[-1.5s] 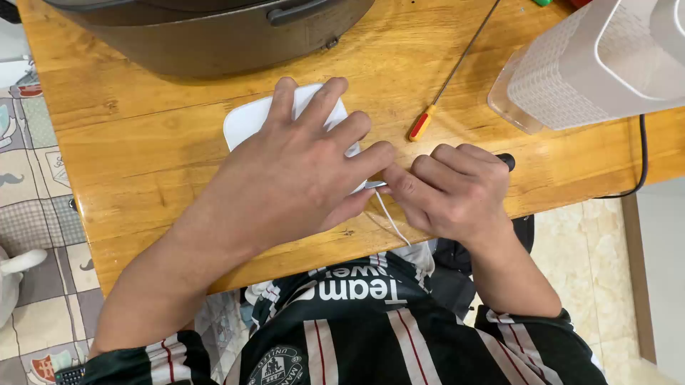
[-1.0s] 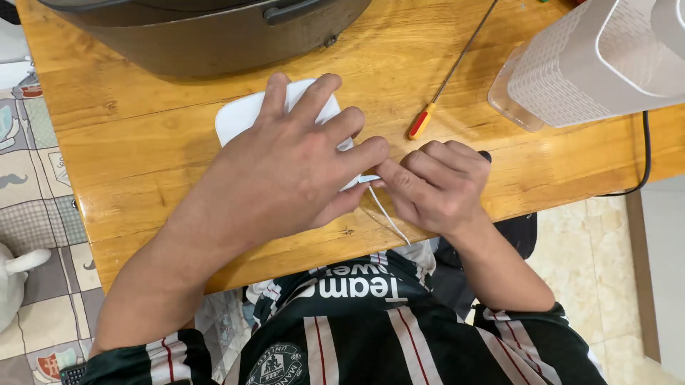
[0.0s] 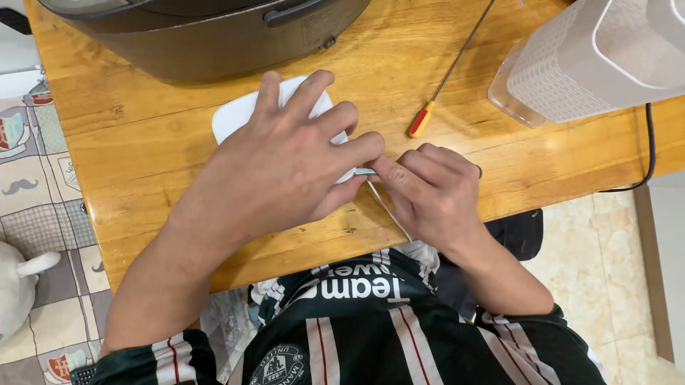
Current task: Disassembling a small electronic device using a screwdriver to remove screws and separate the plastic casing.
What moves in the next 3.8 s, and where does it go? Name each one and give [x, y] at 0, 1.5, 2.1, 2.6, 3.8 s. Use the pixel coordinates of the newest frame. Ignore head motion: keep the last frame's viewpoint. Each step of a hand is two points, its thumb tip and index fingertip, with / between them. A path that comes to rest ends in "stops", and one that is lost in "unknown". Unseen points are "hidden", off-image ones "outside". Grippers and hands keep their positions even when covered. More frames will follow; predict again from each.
white plastic device body with cord: [294, 144] [304, 163] [308, 163] [314, 159] [323, 151]
white square plastic cover: [285, 130] [300, 149] [307, 150] [309, 143] [310, 135]
black screwdriver handle: [475, 171] [499, 185] [526, 179] [486, 187] [436, 193]
silver screwdriver shaft: [365, 171] [348, 157] [351, 164] [360, 204] [372, 202]
left hand: [360, 179]/[354, 150] [319, 225]/[313, 102] [325, 229]/[319, 104] [332, 217]/[323, 98] [344, 203]/[359, 151]
right hand: [376, 164]/[374, 160] [398, 146]/[365, 145] [431, 163]/[379, 158] [352, 210]/[371, 197] [356, 194]/[362, 196]

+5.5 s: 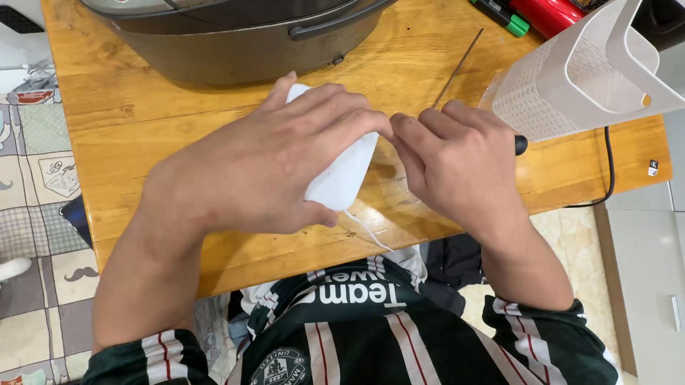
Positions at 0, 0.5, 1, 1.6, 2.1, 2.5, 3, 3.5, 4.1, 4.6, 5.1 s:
white plastic device body with cord: [338, 169] [340, 181] [337, 166] [344, 170] [348, 177] [340, 185] [331, 184] [350, 196] [347, 184] stops
white square plastic cover: [336, 156] [340, 172] [331, 151] [343, 160] [346, 167] [338, 176] [330, 174] [348, 187] [344, 176] stops
black screwdriver handle: [517, 144] [519, 155] [524, 167] [519, 165] [510, 139] [515, 138] [518, 187] [526, 158] [547, 180] [550, 189] [551, 195]
silver screwdriver shaft: [381, 135] [377, 138] [379, 147] [379, 157] [377, 129] [383, 136] [377, 191] [386, 152] [394, 183] [394, 192] [395, 198]
left hand: [337, 225]/[387, 136] [366, 235]/[361, 98] [338, 212]/[344, 117] [342, 215]/[355, 120] [335, 221]/[369, 124] [326, 229]/[379, 137] [329, 270]/[356, 110] [331, 246]/[390, 138] [323, 230]/[376, 134] [336, 233]/[373, 132] [341, 231]/[372, 129]
right hand: [387, 124]/[411, 138] [392, 135]/[404, 139] [395, 144]/[408, 151] [388, 153]/[397, 154] [382, 127]/[392, 130] [391, 133]/[394, 129] [406, 176]/[400, 188] [400, 145]/[408, 155] [403, 179]/[417, 180] [418, 178]/[421, 193] [424, 181]/[423, 198]

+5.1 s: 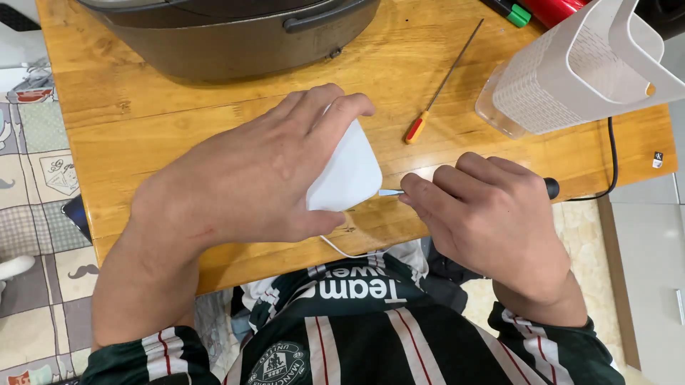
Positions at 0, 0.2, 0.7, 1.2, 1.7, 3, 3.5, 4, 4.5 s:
white plastic device body with cord: [342, 176] [345, 177] [356, 187] [352, 185] [349, 195] [367, 198] [331, 257] [387, 284] [338, 223]
white square plastic cover: [342, 167] [345, 168] [356, 180] [352, 177] [347, 187] [313, 104] [442, 145] [529, 107] [459, 115]
black screwdriver handle: [549, 188] [549, 187] [524, 148] [443, 149] [403, 186] hidden [495, 215] [552, 193] [500, 176]
silver screwdriver shaft: [392, 192] [392, 190] [401, 156] [411, 123] [405, 173] hidden [539, 244] [608, 200] hidden
left hand: [337, 226]/[366, 122] [337, 227]/[366, 123] [344, 239]/[388, 131] [347, 231]/[389, 132] [342, 237]/[385, 145] [347, 200]/[361, 66] [460, 143]/[529, 168] [376, 314]/[393, 250] [331, 249]/[324, 209]
right hand: [421, 175]/[419, 192] [415, 176]/[419, 192] [392, 142]/[401, 146] [412, 136]/[415, 133] [356, 234]/[376, 108] [370, 221]/[407, 115] [457, 208]/[492, 194] [556, 143]/[570, 155] [480, 142]/[477, 144]

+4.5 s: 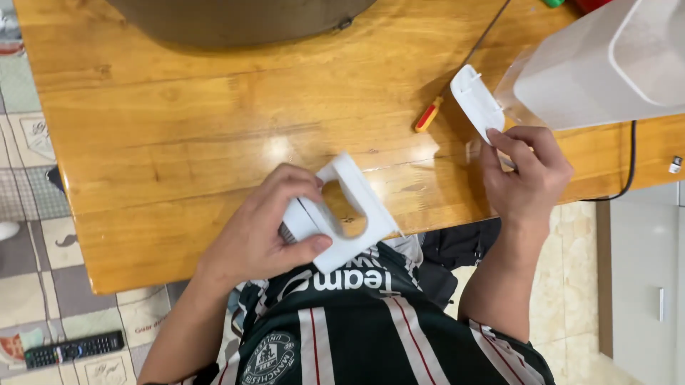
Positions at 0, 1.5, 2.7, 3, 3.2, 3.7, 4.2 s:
white plastic device body with cord: [337, 214] [310, 164] [315, 134] [316, 155] [323, 159] [336, 163] [333, 144]
white square plastic cover: [477, 104] [517, 123] stops
black screwdriver handle: [512, 171] [470, 182] [559, 116] [511, 115] [486, 115] [435, 115] [404, 105]
silver screwdriver shaft: hidden [430, 167] [531, 94] outside outside [363, 119] [327, 112]
left hand: [328, 242]/[323, 198] [277, 109]/[296, 133] [330, 194]/[276, 112] [319, 212]/[275, 137] [316, 217]/[278, 147] [305, 216]/[286, 175] [315, 120]/[295, 121]
right hand: [494, 133]/[492, 135] [411, 176]/[417, 155] [501, 141]/[468, 68] outside outside/[538, 17] [391, 133]/[377, 116] [341, 117]/[369, 112]

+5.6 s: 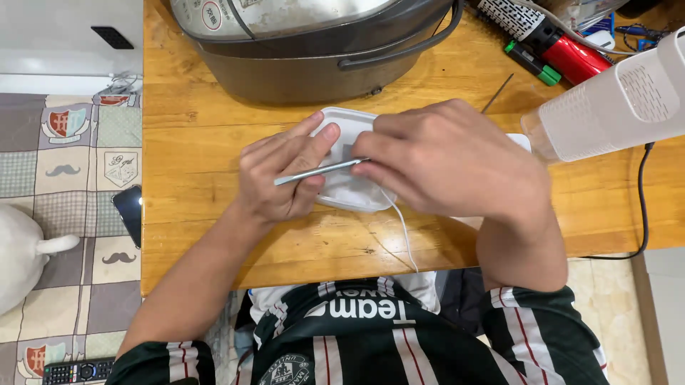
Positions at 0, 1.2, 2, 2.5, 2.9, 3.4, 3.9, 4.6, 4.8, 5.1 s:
black screwdriver handle: [401, 158] hidden [333, 219] [411, 142] [426, 150] [428, 136] [426, 133] [369, 159] [360, 158] [426, 126]
silver screwdriver shaft: [319, 171] [297, 166] [295, 135] [304, 156] [308, 167] [314, 168] [312, 164] [284, 176] [291, 170] [349, 144]
left hand: [316, 179]/[334, 132] [303, 191]/[325, 156] [314, 155]/[304, 148] [324, 158]/[324, 145] [324, 165]/[322, 157] [331, 167]/[329, 157] [332, 164]/[332, 152] [336, 167]/[335, 159] [342, 168]/[324, 151] [340, 165]/[302, 140]
right hand: [358, 169]/[376, 159] [397, 147]/[397, 139] [327, 195]/[312, 207] [387, 151]/[393, 136] [411, 169]/[400, 142] [411, 168]/[400, 138] [398, 160]/[408, 138] [351, 169]/[355, 158] [352, 166]/[333, 146] [409, 142]/[384, 128]

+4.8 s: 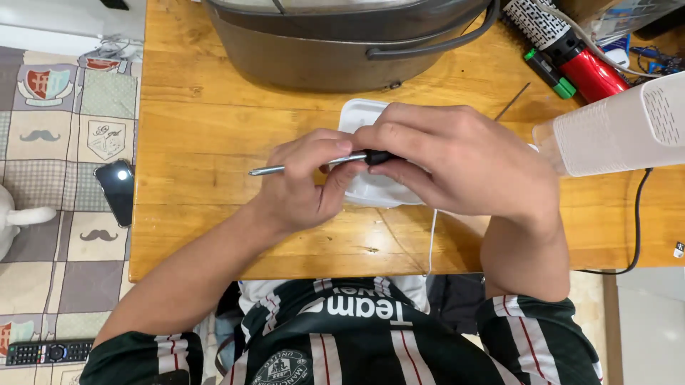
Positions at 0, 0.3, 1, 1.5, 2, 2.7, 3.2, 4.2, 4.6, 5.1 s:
black screwdriver handle: [383, 157] [457, 131] [463, 142] [452, 146] [450, 145] [423, 152] [435, 157] [437, 145] [440, 147] [431, 149]
silver screwdriver shaft: [307, 164] [371, 142] [382, 155] [378, 158] [380, 158] [362, 157] [361, 157] [376, 155] stops
left hand: [359, 166]/[343, 146] [356, 162]/[323, 132] [360, 162]/[364, 152] [359, 165]/[364, 154] [363, 163]/[367, 152] [365, 163]/[361, 151] [365, 163]/[363, 148] [358, 163]/[357, 155] [367, 165]/[362, 159] [364, 166]/[364, 157]
right hand: [374, 166]/[355, 142] [437, 146]/[411, 128] [443, 163]/[419, 134] [430, 167]/[414, 140] [432, 164]/[424, 129] [402, 155]/[393, 145] [394, 149]/[394, 139] [421, 154]/[424, 135] [421, 160]/[430, 140] [414, 156]/[423, 137]

